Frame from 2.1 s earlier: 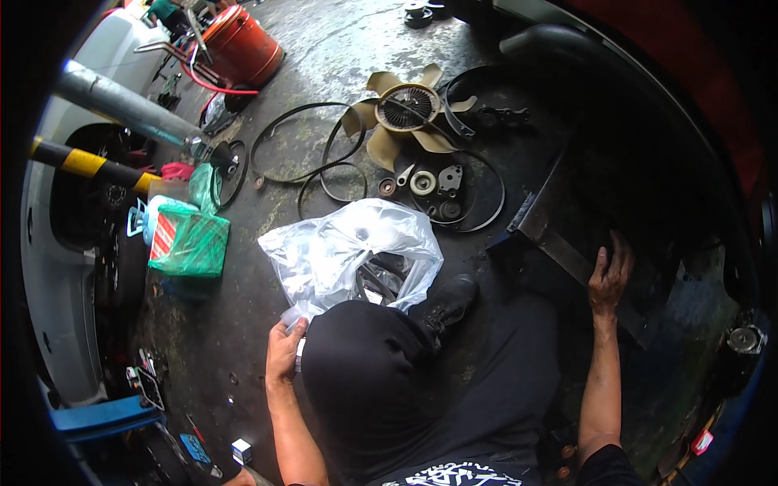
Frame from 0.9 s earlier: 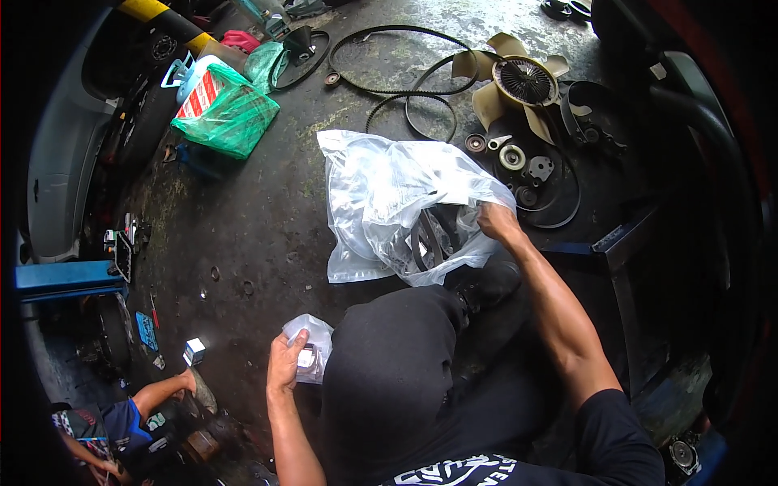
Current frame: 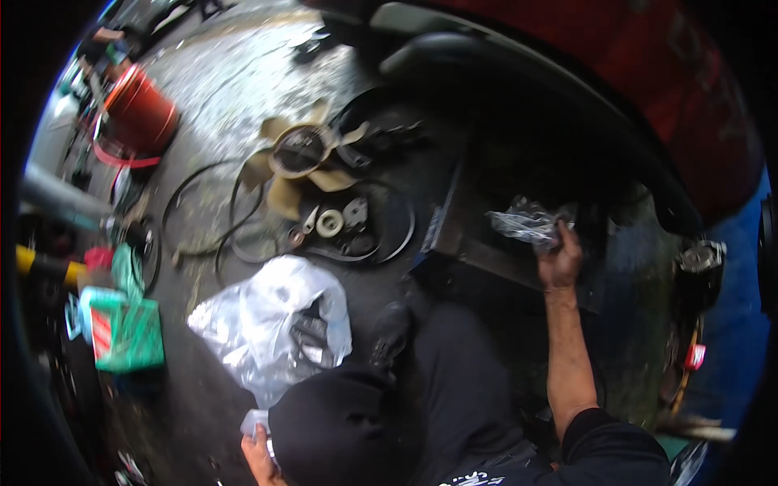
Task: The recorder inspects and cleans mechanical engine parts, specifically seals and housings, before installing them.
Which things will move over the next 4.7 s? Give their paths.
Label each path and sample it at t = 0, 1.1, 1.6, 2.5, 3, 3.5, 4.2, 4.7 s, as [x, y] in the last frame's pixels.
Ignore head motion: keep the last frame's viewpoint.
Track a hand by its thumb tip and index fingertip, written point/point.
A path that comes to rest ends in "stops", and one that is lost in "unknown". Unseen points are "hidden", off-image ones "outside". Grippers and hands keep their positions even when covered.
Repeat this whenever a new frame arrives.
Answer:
left hand: [260, 421]/[266, 418] [172, 319]/[179, 321] outside unknown
right hand: [567, 223]/[562, 216] outside [645, 418]/[639, 417] unknown

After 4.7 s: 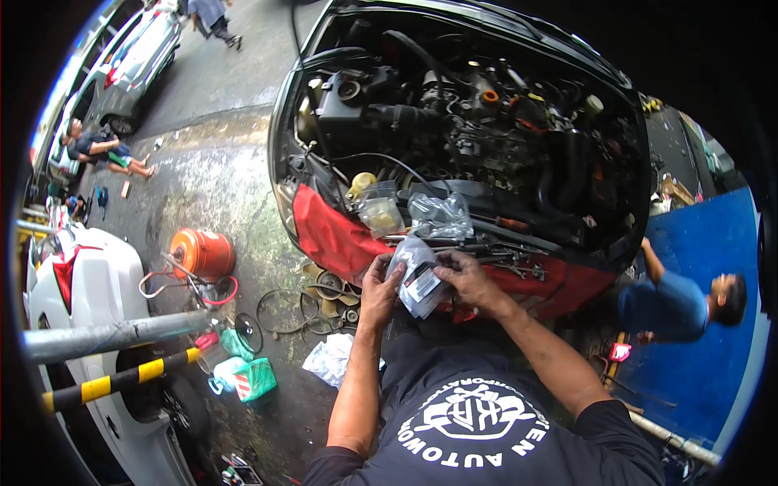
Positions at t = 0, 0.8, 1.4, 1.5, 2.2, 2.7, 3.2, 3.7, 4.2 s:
small plastic packet with black seal: [417, 277] [476, 269] [473, 266] [477, 261] [417, 313] [381, 325] [433, 300] [454, 312] [457, 314]
left hand: [401, 263]/[400, 254] [480, 289]/[470, 262] [444, 269]/[470, 267] [454, 267]/[477, 264] [418, 316]/[424, 304] [384, 350]/[377, 337] [436, 318]/[417, 282] [454, 293]/[450, 292] [460, 301]/[455, 297]
right hand: [436, 270]/[432, 258] [504, 288]/[498, 266] [505, 278]/[499, 260] [499, 289]/[491, 271] [434, 305]/[415, 295] [393, 302]/[382, 291] [453, 281]/[439, 266] [461, 309]/[466, 291] [471, 303]/[469, 293]

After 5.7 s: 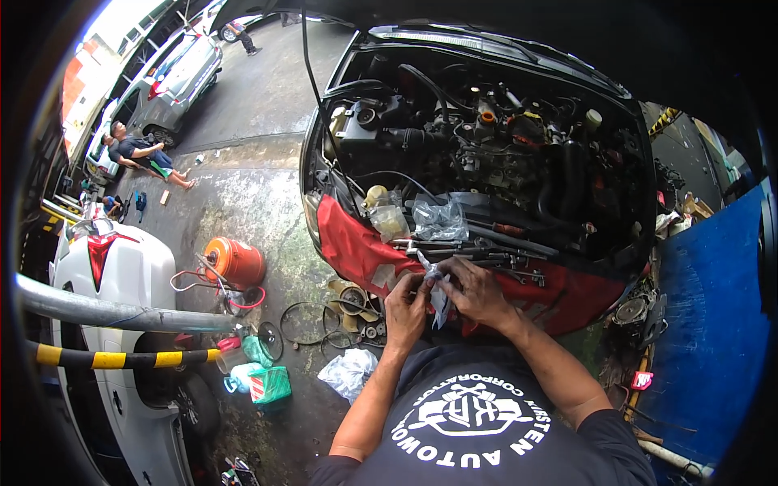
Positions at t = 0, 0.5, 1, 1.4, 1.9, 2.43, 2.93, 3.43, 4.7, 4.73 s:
small plastic packet with black seal: [436, 289] [433, 289] [432, 284] [423, 261] [432, 271] [433, 274] [436, 285] [425, 281] [395, 229] [392, 229]
brown oil seal ring: hidden hidden hidden hidden hidden hidden hidden [467, 248] [477, 290] [475, 289]
left hand: [430, 280]/[429, 280] [433, 276]/[429, 273] [428, 274]/[427, 270] [425, 263]/[414, 261] [419, 264]/[412, 253] [414, 271]/[415, 259] [426, 267]/[425, 263] [403, 274]/[411, 266] [389, 240]/[370, 225] [387, 239]/[367, 224]
right hand: [444, 283]/[444, 274] [442, 274]/[441, 269] [436, 261]/[438, 258] [437, 257]/[441, 247] [450, 271]/[441, 262] [453, 278]/[444, 267] [436, 277]/[437, 268] [477, 251]/[466, 245] [487, 282]/[476, 286] [487, 281]/[476, 284]

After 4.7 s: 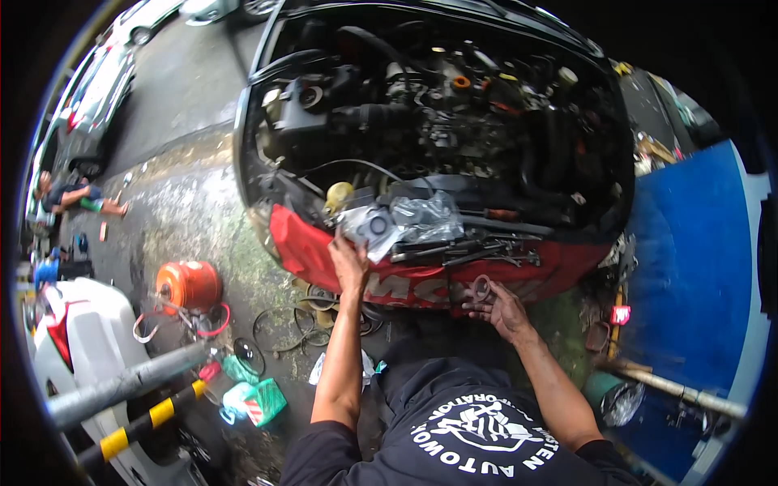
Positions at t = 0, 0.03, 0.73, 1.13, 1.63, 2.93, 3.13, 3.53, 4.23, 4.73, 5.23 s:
brown oil seal ring: [481, 288] [479, 288] [459, 299] [410, 332] [354, 374] [350, 368] [350, 362] [351, 367] [364, 425] [376, 466] outside
left hand: [364, 241]/[336, 228] [361, 241]/[334, 227] [464, 314]/[461, 282] [425, 333]/[406, 314] [370, 375]/[351, 362] [362, 364]/[348, 356] [364, 359]/[350, 350] [362, 364]/[348, 355] [366, 386]/[348, 384] [379, 462]/[362, 465] outside
right hand: [491, 279]/[478, 284] [492, 279]/[479, 282] [482, 285]/[453, 295] [525, 212]/[522, 210] [528, 128]/[529, 119] [502, 100]/[511, 95] [469, 92]/[468, 80] [467, 96]/[461, 82] [459, 101]/[458, 82] [424, 174]/[412, 130] [443, 433]/[404, 446]

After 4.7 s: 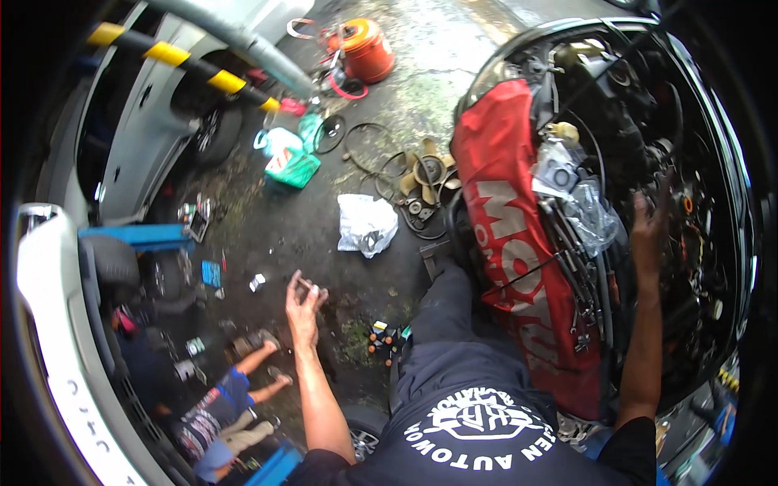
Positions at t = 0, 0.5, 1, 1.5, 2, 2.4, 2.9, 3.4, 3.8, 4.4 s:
brown oil seal ring: [308, 287] [288, 327] [300, 347] [308, 336] [311, 331] [308, 330] [327, 326] [346, 304] [385, 281] [405, 274]
left hand: [315, 288]/[300, 273] [300, 339]/[281, 309] [306, 362]/[293, 323] [314, 355]/[304, 311] [320, 352]/[306, 306] [314, 346]/[306, 306] [305, 318]/[327, 301] [320, 291]/[354, 279] [367, 265]/[390, 249] [394, 277]/[406, 251]
right hand: [642, 194]/[666, 169] [406, 333]/[374, 297] [358, 357]/[310, 331] [367, 349]/[317, 324] [371, 343]/[320, 323] [372, 343]/[319, 329] [375, 334]/[328, 321] [390, 327]/[358, 311] [410, 324]/[397, 297] [423, 295]/[421, 279]

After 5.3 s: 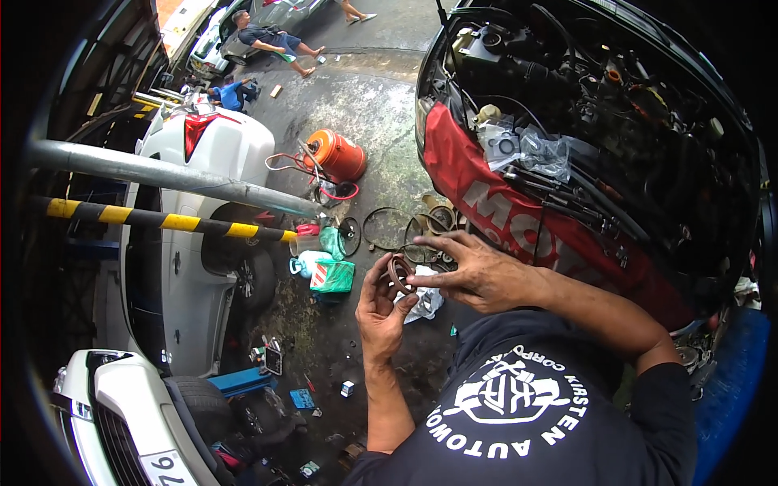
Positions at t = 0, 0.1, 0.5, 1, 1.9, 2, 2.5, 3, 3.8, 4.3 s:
brown oil seal ring: [400, 275] [402, 276] [407, 277] [412, 274] [402, 270] [403, 268] [411, 264] [426, 259] stops
left hand: [417, 297]/[388, 256] [419, 298]/[388, 256] [421, 300]/[395, 258] [401, 279]/[407, 264] [413, 292]/[383, 250] [416, 291]/[386, 250] [423, 288]/[393, 245] [437, 283]/[409, 239] stops
right hand: [445, 290]/[411, 282] [449, 301]/[411, 290] [458, 275]/[418, 276] [433, 299]/[422, 280] [440, 292]/[413, 271] [443, 298]/[415, 277] [470, 278]/[426, 268] [487, 245]/[437, 252] [465, 293]/[438, 268] [470, 292]/[439, 270]

